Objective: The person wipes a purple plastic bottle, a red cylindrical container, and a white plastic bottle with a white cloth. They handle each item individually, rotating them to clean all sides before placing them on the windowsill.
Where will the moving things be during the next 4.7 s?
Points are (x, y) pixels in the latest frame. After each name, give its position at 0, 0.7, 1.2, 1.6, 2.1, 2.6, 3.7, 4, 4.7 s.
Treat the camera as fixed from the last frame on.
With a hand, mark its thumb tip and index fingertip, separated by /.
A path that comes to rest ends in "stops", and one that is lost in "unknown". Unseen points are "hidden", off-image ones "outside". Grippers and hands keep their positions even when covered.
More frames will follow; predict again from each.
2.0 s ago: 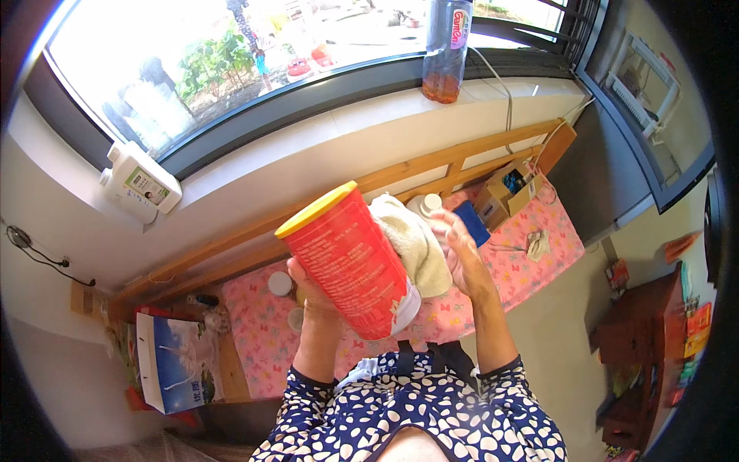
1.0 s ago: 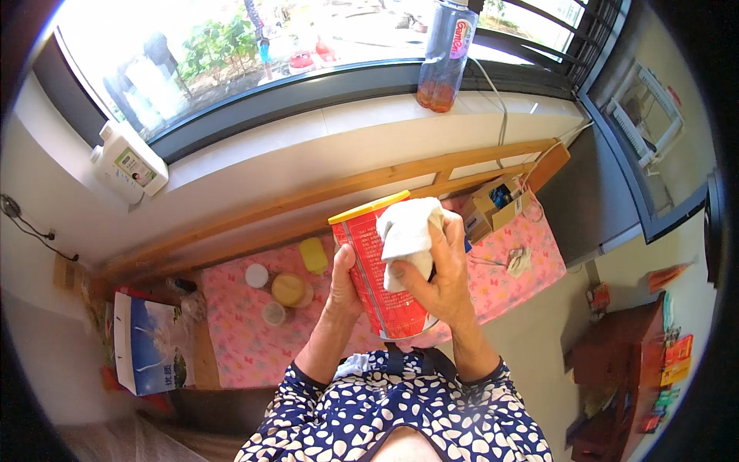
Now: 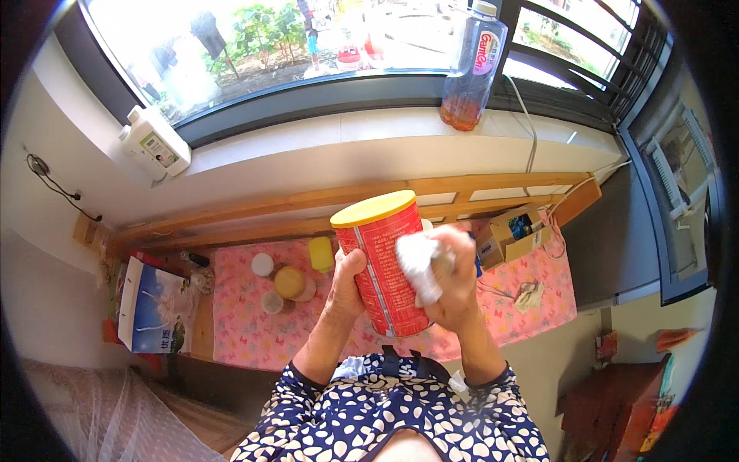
red can with yellow lid: (385, 263) (332, 266) (301, 271) (308, 277) (307, 272) (307, 268) (310, 268) (304, 270) (298, 264)
white cloth: (420, 263) (375, 270) (334, 295) (355, 287) (338, 287) (337, 317) (350, 253) (351, 235) (332, 268)
left hand: (356, 250)/(383, 227) (305, 267)/(339, 223) (283, 281)/(306, 230) (297, 292)/(304, 233) (291, 272)/(303, 227) (279, 259)/(303, 229) (298, 279)/(307, 233) (283, 275)/(308, 239) (279, 278)/(300, 237)
right hand: (412, 275)/(410, 258) (374, 283)/(368, 263) (339, 312)/(331, 304) (342, 298)/(332, 280) (340, 302)/(328, 287) (347, 333)/(342, 325) (336, 270)/(332, 248) (339, 255)/(336, 232) (338, 272)/(338, 256)

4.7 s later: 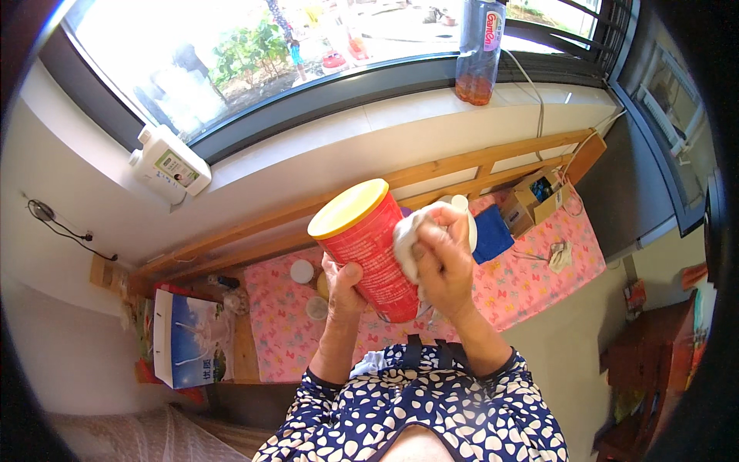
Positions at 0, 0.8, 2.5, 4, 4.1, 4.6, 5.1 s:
red can with yellow lid: (366, 249) (450, 248) (523, 246) (531, 273) (530, 275) (526, 277) (523, 272)
white cloth: (409, 243) (505, 215) (565, 283) (594, 285) (597, 275) (589, 265) (584, 275)
left hand: (354, 265)/(359, 224) (436, 249)/(441, 215) (507, 249)/(513, 212) (528, 317)/(530, 264) (525, 320)/(527, 264) (515, 322)/(520, 260) (515, 311)/(521, 255)
right hand: (414, 245)/(414, 229) (500, 227)/(493, 211) (566, 288)/(556, 279) (580, 297)/(591, 272) (595, 287)/(591, 263) (585, 277)/(575, 260) (573, 288)/(582, 263)

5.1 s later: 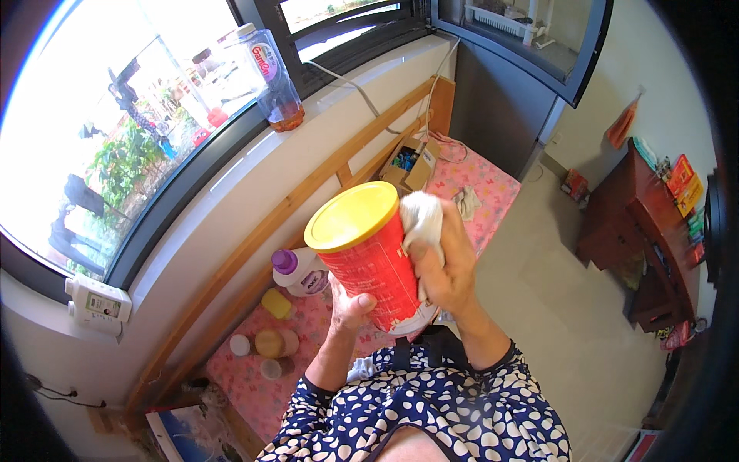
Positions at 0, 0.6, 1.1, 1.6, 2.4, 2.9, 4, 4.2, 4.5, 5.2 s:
red can with yellow lid: (368, 256) (342, 241) (352, 243) (354, 241) (337, 244) (346, 256) (350, 263) (358, 269) (336, 252) (343, 256)
white cloth: (421, 225) (401, 253) (416, 232) (388, 269) (367, 259) (385, 212) (384, 201) (376, 193) (377, 224) (388, 220)
left hand: (368, 297)/(369, 240) (337, 269)/(342, 228) (342, 276)/(341, 229) (364, 282)/(346, 240) (357, 288)/(346, 243) (329, 295)/(339, 244) (338, 300)/(347, 250) (335, 306)/(353, 252) (322, 284)/(335, 243) (328, 290)/(331, 246)
right hand: (415, 245)/(411, 216) (396, 281)/(391, 252) (420, 241)/(409, 246) (387, 284)/(385, 256) (359, 282)/(361, 251) (385, 232)/(378, 228) (387, 216)/(378, 197) (387, 202)/(367, 208) (373, 253)/(368, 215) (393, 229)/(382, 232)

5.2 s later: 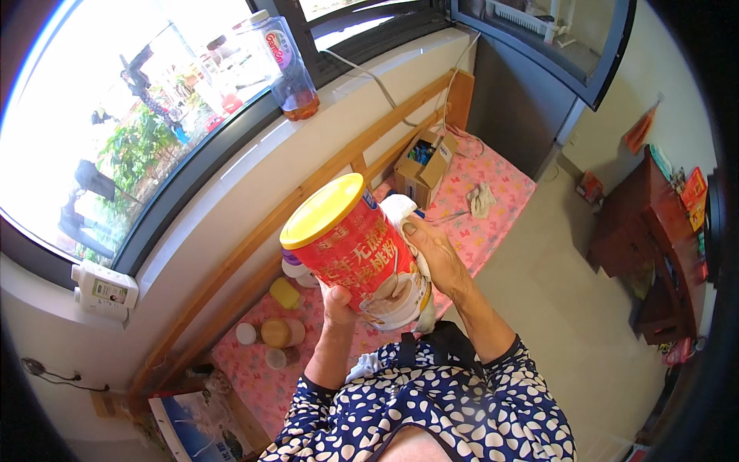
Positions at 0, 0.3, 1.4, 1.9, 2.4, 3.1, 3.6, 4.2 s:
red can with yellow lid: (353, 252) (335, 239) (342, 228) (361, 250) (364, 234) (367, 259) (346, 244) (359, 253)
white cloth: (401, 217) (404, 239) (375, 271) (393, 190) (405, 200) (387, 186) (391, 228) (397, 203)
left hand: (336, 287)/(341, 241) (313, 269)/(327, 233) (343, 265)/(335, 231) (361, 290)/(346, 241) (363, 252)/(325, 225) (363, 293)/(347, 239) (342, 269)/(333, 229) (345, 284)/(337, 233)
right hand: (406, 227)/(395, 230) (401, 259)/(401, 228) (376, 290)/(373, 262) (396, 207)/(382, 188) (400, 217)/(397, 202) (398, 206)/(378, 195) (384, 255)/(381, 217) (394, 220)/(384, 195)

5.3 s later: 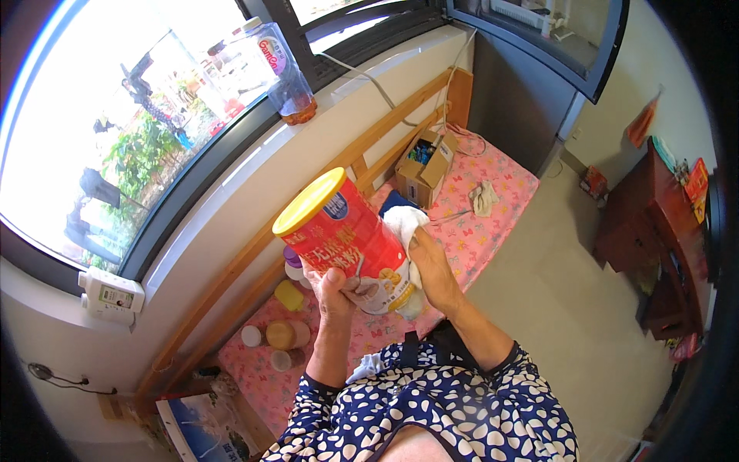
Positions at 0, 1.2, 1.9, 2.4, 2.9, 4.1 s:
red can with yellow lid: (344, 243) (365, 240) (374, 248) (364, 262) (362, 265) (348, 255)
white cloth: (404, 228) (375, 253) (418, 220) (410, 225) (383, 207) (404, 235)
left hand: (332, 271)/(326, 232) (378, 276)/(344, 235) (367, 279)/(345, 231) (372, 305)/(352, 244) (352, 316)/(347, 245) (337, 301)/(332, 239)
right hand: (409, 241)/(395, 232) (384, 279)/(367, 254) (413, 241)/(408, 213) (403, 250)/(396, 217) (395, 218)/(369, 204) (411, 247)/(392, 233)

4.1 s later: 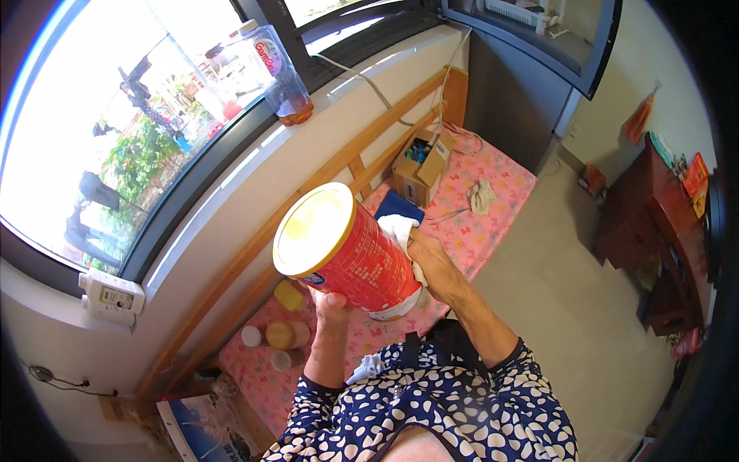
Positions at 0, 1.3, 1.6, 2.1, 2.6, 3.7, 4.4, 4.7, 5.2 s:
red can with yellow lid: (344, 252) (380, 254) (396, 263) (388, 266) (393, 269) (411, 275) (362, 254) (370, 260) (360, 248)
white cloth: (400, 232) (421, 253) (420, 226) (413, 282) (414, 236) (416, 220) (409, 238) (409, 212) (405, 233)
left hand: (333, 297)/(329, 237) (409, 288)/(351, 232) (413, 296)/(358, 240) (419, 304)/(371, 243) (416, 298)/(370, 244) (422, 312)/(384, 246) (375, 285)/(346, 228) (373, 295)/(348, 230) (383, 280)/(335, 227)
right hand: (406, 244)/(388, 231) (415, 277)/(410, 229) (416, 245)/(406, 214) (424, 301)/(402, 273) (409, 261)/(411, 227) (419, 213)/(406, 224) (392, 263)/(402, 223) (414, 216)/(397, 208) (397, 248)/(402, 214)

